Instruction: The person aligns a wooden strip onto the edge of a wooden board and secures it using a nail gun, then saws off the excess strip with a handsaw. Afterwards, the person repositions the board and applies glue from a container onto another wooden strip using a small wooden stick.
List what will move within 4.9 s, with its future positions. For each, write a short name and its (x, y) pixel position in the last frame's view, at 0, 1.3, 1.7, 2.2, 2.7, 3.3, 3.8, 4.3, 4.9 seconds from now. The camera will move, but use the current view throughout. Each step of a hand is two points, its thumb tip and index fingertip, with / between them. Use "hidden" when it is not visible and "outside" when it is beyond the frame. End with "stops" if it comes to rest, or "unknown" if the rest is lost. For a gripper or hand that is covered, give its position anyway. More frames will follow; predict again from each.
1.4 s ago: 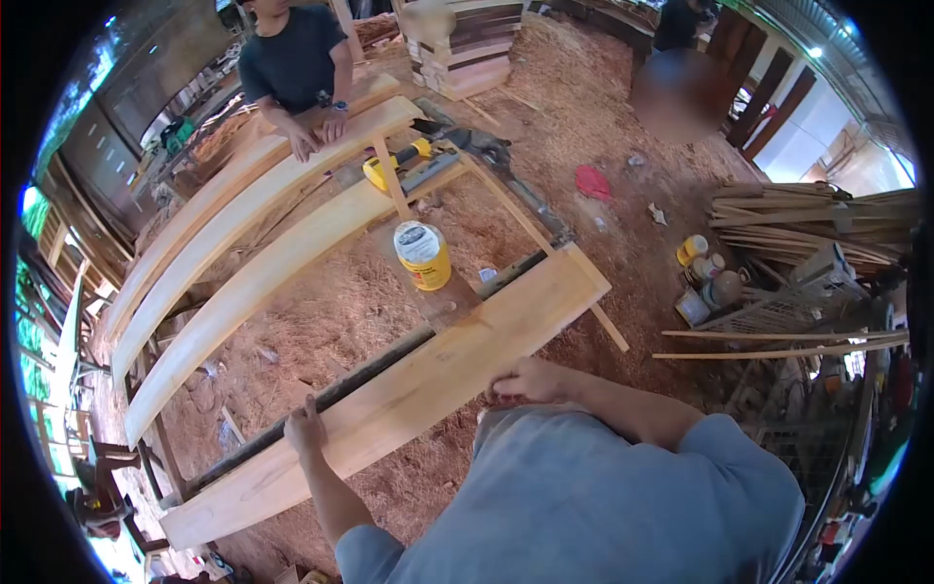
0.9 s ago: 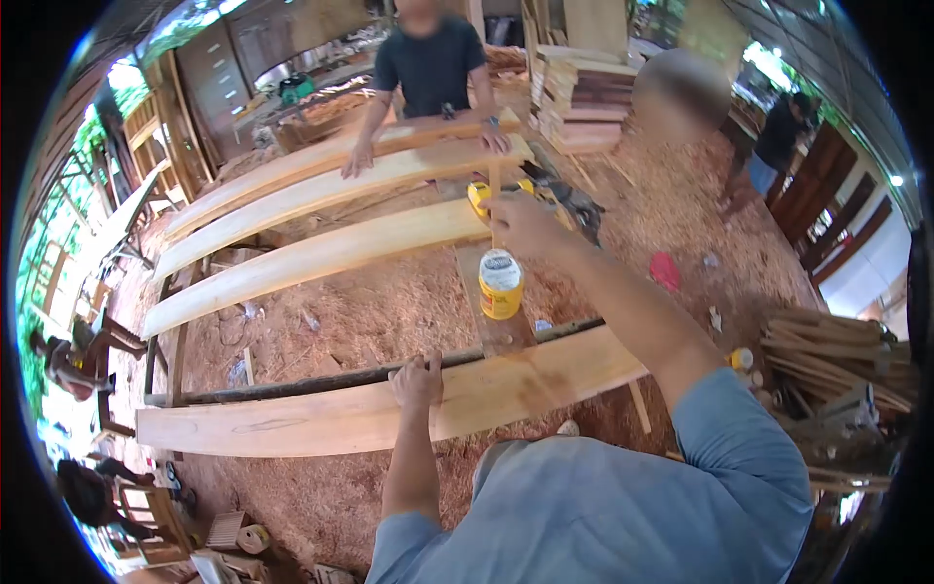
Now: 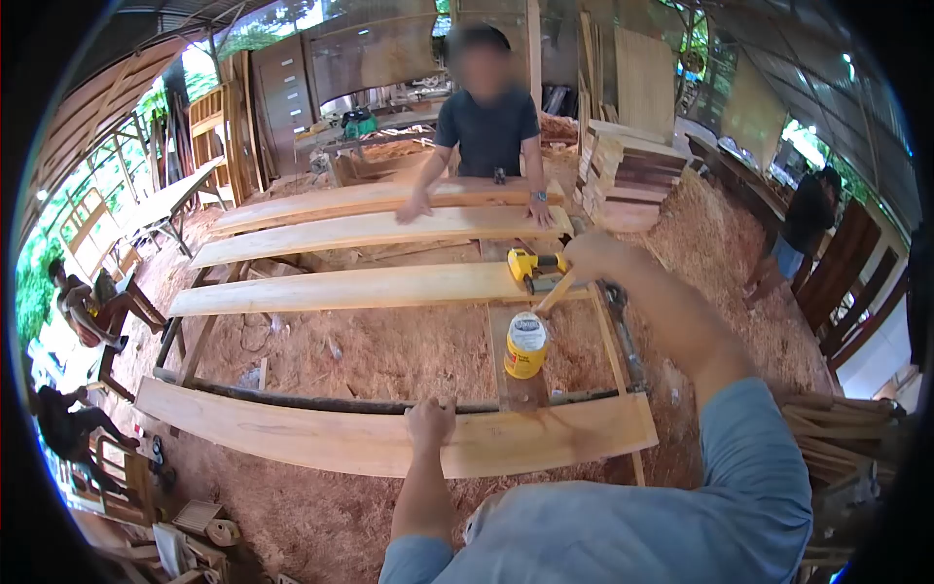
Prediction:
small wooden glue stick: (560, 288) (578, 327) (583, 332) (588, 339) (640, 422) (674, 467) (669, 446) (667, 462) (647, 435)
left hand: (453, 395)/(436, 407) (524, 350)/(499, 310) (485, 396)/(464, 392) (491, 397)/(476, 403) (496, 399)/(475, 410) (491, 402)/(469, 414) (495, 391)/(462, 402) stops
right hand: (581, 266)/(581, 260) (618, 328)/(616, 324) (541, 331)/(541, 317) (621, 342)/(618, 334) (651, 459)/(652, 447) (685, 484)/(675, 480) (687, 467)/(677, 461) (682, 473)/(671, 468) (662, 458)/(664, 446)

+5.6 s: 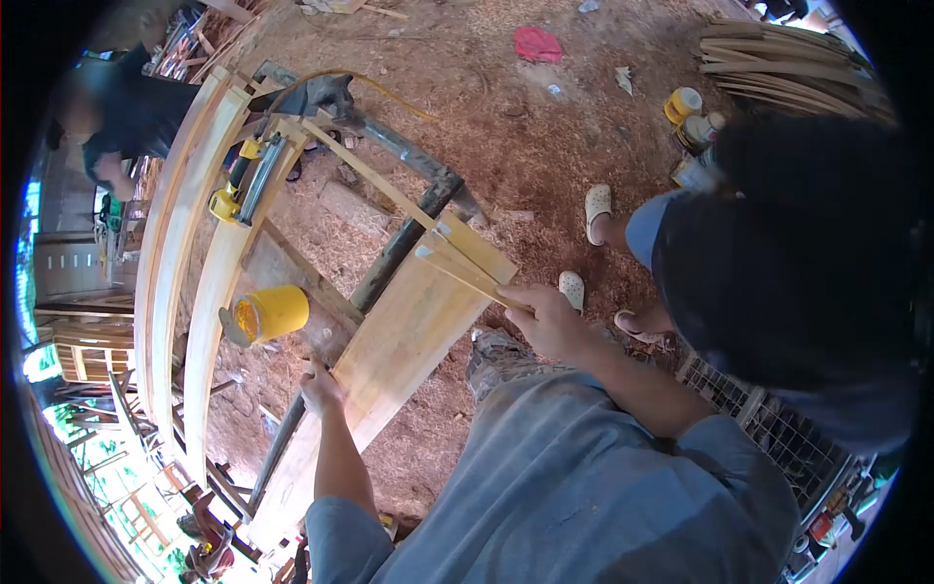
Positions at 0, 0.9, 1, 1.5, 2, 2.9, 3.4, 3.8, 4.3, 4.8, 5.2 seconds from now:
small wooden glue stick: (470, 277) (489, 241) (490, 242) (510, 256) (507, 268) (490, 286) (506, 267) (504, 278) (504, 291) (520, 268) (517, 282)
right hand: (513, 301)/(506, 279) (529, 254)/(520, 240) (529, 254)/(519, 239) (558, 272)/(545, 256) (550, 295)/(535, 279) (527, 313)/(514, 289) (540, 299)/(534, 276) (539, 310)/(525, 289) (546, 317)/(528, 293) (553, 296)/(542, 269) (551, 310)/(541, 279)

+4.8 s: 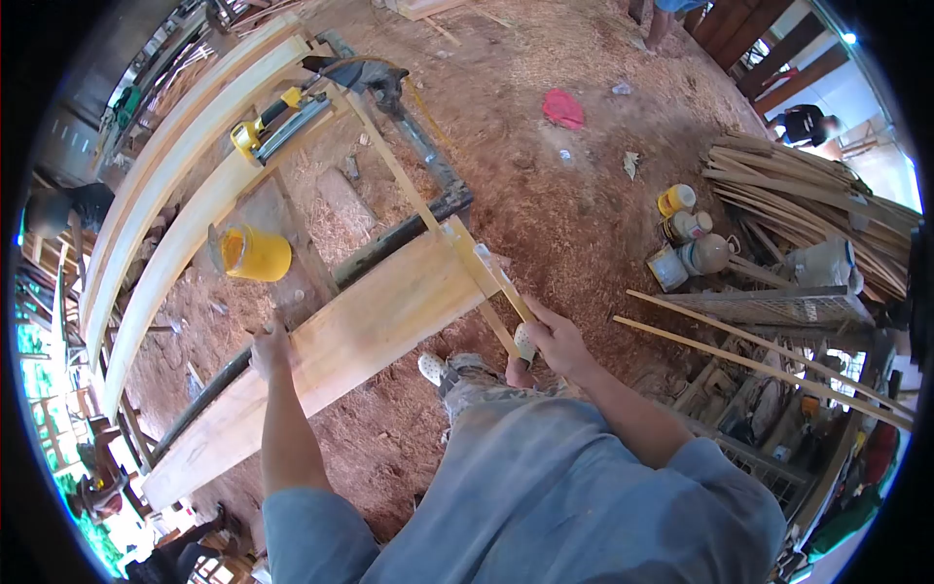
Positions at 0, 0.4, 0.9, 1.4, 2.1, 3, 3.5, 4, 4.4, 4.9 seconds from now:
small wooden glue stick: (506, 288) (503, 297) (495, 309) (491, 317) (526, 267) (486, 317) (492, 307) (476, 323) (467, 324) (388, 251)
left hand: (276, 308)/(270, 330) (276, 307)/(270, 331) (278, 307)/(274, 334) (278, 305)/(269, 328) (280, 307)/(270, 329) (301, 315)/(298, 336) (301, 316)/(299, 334) (308, 310)/(305, 326) (313, 304)/(310, 312) (305, 309)/(307, 316)
right hand: (530, 320)/(525, 294) (527, 331)/(524, 301) (519, 344)/(516, 319) (519, 343)/(514, 319) (542, 304)/(539, 310) (479, 363)/(495, 339) (494, 339)/(502, 314) (470, 363)/(487, 341) (461, 367)/(472, 352) (391, 295)/(394, 303)

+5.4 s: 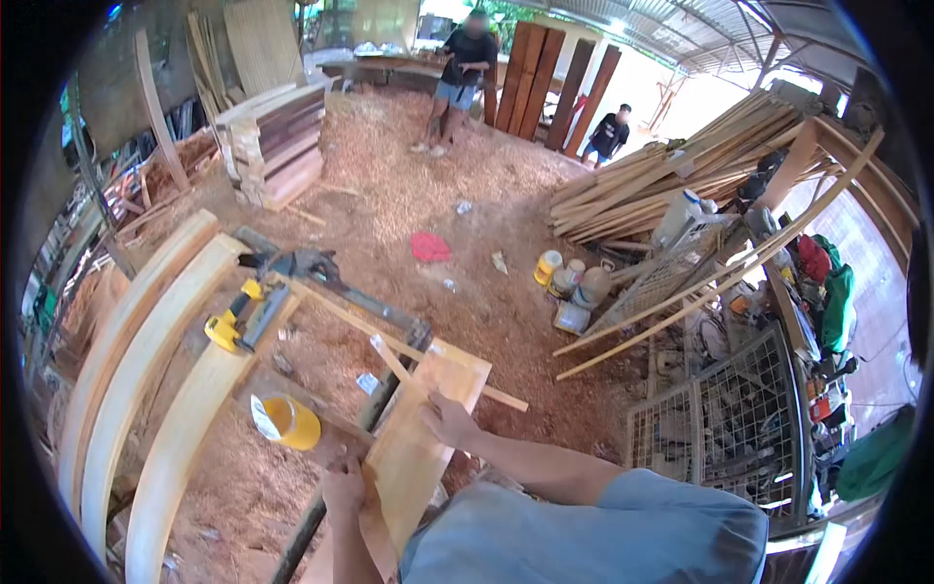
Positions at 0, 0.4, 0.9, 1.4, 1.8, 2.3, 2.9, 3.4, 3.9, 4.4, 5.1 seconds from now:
small wooden glue stick: (398, 368) (402, 369) (402, 367) (403, 367) (404, 365) (406, 366) (410, 368) (413, 365) (403, 374) (365, 379) (335, 418)
left hand: (356, 458)/(355, 466) (353, 455)/(348, 469) (325, 473)/(314, 478) (274, 438)/(235, 413) (289, 427)/(249, 407) (297, 429)/(261, 409) (322, 432)/(288, 426) (329, 435)/(295, 428) (301, 448)/(250, 417) (283, 432)/(264, 411) (260, 442)/(263, 421)
right hand: (425, 411)/(432, 407) (422, 405)/(430, 407) (422, 405)/(429, 411) (422, 400)/(433, 409) (422, 400)/(431, 411) (422, 401)/(432, 410) (424, 402)/(432, 409) (426, 401)/(434, 399) (427, 408)/(425, 404) (428, 412)/(421, 389) (393, 404)/(390, 404)

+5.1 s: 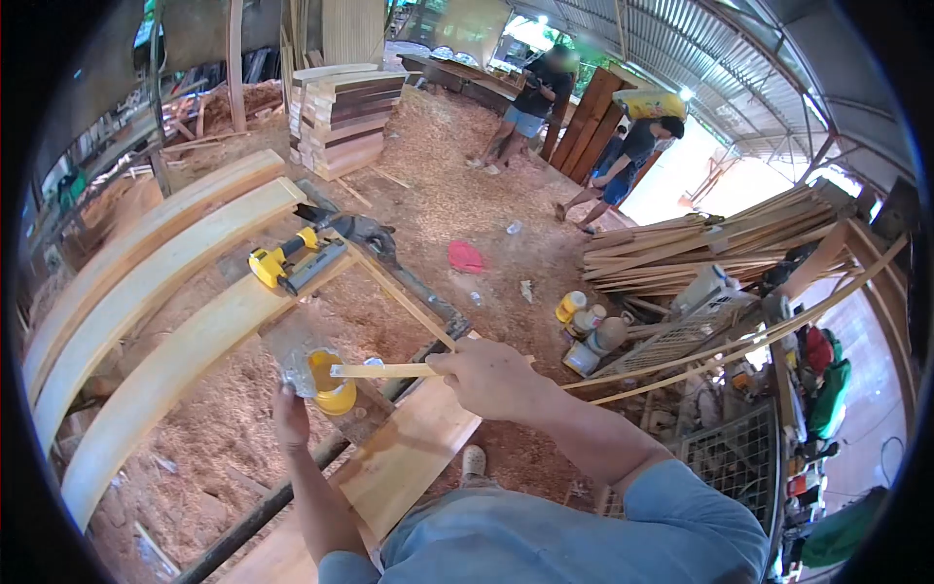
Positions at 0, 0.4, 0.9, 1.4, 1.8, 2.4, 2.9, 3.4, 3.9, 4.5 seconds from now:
small wooden glue stick: (391, 371) (359, 358) (364, 354) (379, 368) (349, 363) (380, 368) (372, 373) (422, 352) (553, 363) (531, 370)
left hand: (283, 382)/(290, 362) (291, 388)/(300, 365) (294, 383)/(305, 357) (294, 384)/(303, 359) (294, 385)/(303, 362) (290, 382)/(305, 358) (291, 385)/(307, 358) (299, 388)/(301, 362) (210, 463)/(216, 430) (445, 367)/(426, 390)
right hand: (457, 370)/(450, 370) (410, 353)/(398, 350) (425, 350)/(412, 335) (446, 362)/(433, 346) (383, 351)/(379, 349) (438, 366)/(428, 348) (435, 361)/(424, 346) (478, 381)/(472, 362) (564, 392)/(559, 384) (560, 387)/(546, 385)

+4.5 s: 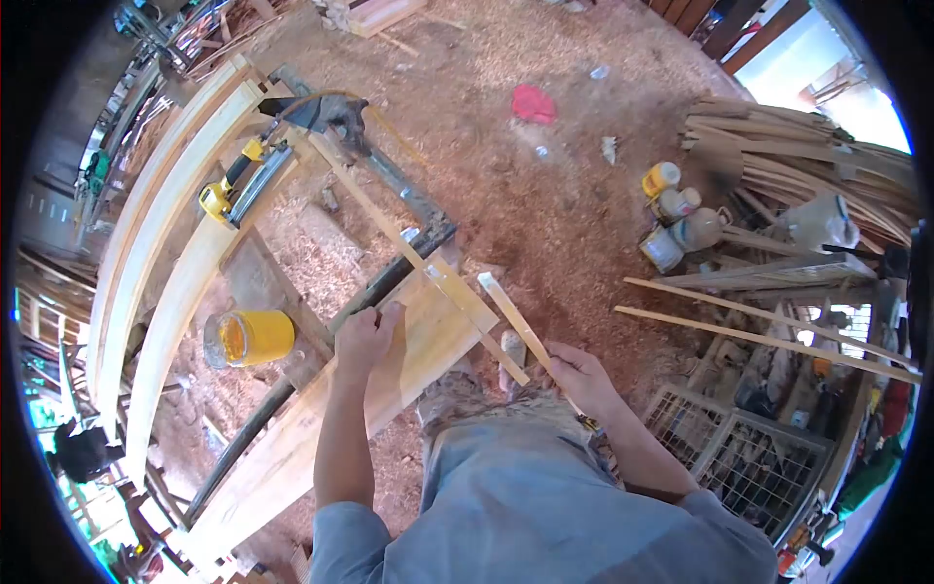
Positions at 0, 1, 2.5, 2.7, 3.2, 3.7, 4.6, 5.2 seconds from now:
small wooden glue stick: (517, 320) (504, 345) (505, 354) (490, 307) (471, 288) (499, 321) (436, 300) (238, 324)
left hand: (395, 303)/(377, 326) (357, 345)/(343, 350) (355, 345)/(343, 349) (355, 344)/(343, 350) (355, 346)/(342, 353) (355, 345)/(341, 351) (338, 339)/(327, 357) (272, 325)/(241, 332)
right hand: (551, 358)/(537, 344) (545, 370)/(537, 350) (556, 385)/(545, 373) (539, 329)/(529, 322) (520, 298)/(509, 294) (549, 326)/(536, 316) (495, 307)/(477, 303) (263, 290)/(260, 287)

